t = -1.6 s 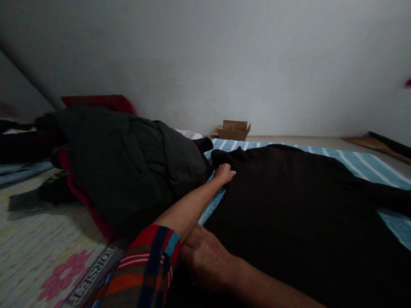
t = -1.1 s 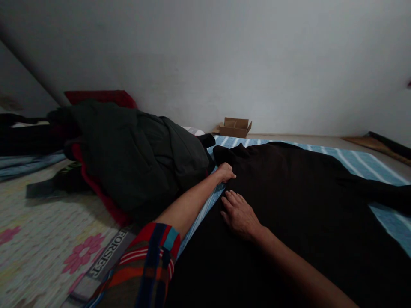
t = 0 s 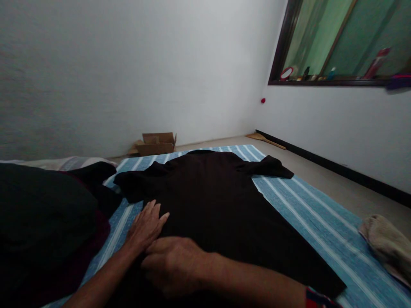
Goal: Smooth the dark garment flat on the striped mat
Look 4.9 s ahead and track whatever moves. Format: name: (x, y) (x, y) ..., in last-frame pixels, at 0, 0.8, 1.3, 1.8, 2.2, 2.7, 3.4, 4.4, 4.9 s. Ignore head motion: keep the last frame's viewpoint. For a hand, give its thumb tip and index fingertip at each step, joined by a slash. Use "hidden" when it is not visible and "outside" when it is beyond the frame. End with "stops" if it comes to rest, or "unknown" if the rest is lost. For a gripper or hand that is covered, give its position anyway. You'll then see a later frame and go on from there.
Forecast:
dark long-sleeved garment: (209, 205) (206, 205) (208, 203) (207, 199) (206, 195) (208, 190) (208, 190) (208, 205) (208, 209)
left hand: (164, 215)/(160, 206) (160, 222)/(157, 211) (168, 204)/(161, 197) (169, 202)/(161, 199) (242, 179)/(246, 178) (251, 177)/(254, 176) (247, 171)/(250, 172) (249, 180)/(250, 180) (218, 183)/(220, 180)

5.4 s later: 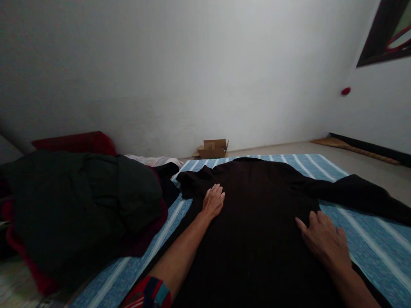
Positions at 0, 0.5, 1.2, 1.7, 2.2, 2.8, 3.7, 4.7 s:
dark long-sleeved garment: (252, 222) (252, 222) (249, 219) (249, 214) (244, 222) (246, 233) (250, 237) (244, 234)
left hand: (223, 194)/(222, 189) (217, 197)/(218, 190) (212, 199)/(212, 195) (212, 201)/(210, 194) (206, 232)/(202, 217) (206, 243)/(200, 224) unknown
right hand: (298, 221)/(307, 219) (299, 221)/(308, 220) (297, 217)/(307, 214) (298, 214)/(312, 210) (311, 222)/(318, 216) (318, 260)/(321, 242) outside/(336, 285) outside/(338, 294)

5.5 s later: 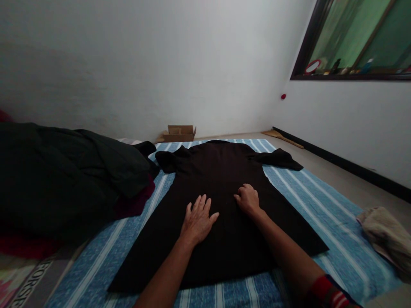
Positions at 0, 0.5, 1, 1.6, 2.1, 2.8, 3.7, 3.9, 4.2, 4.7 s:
right hand: (236, 195)/(238, 195) (252, 192)/(252, 198) outside (249, 212)/(245, 206) (240, 200)/(238, 202) (269, 201)/(268, 202) (275, 205)/(272, 202) stops

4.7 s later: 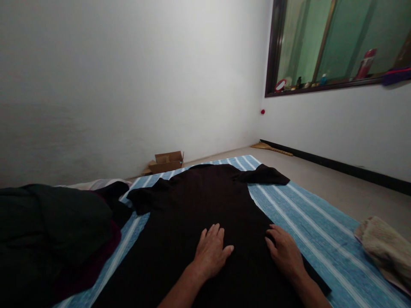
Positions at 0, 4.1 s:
left hand: (231, 247)/(224, 230) (234, 187)/(229, 184)

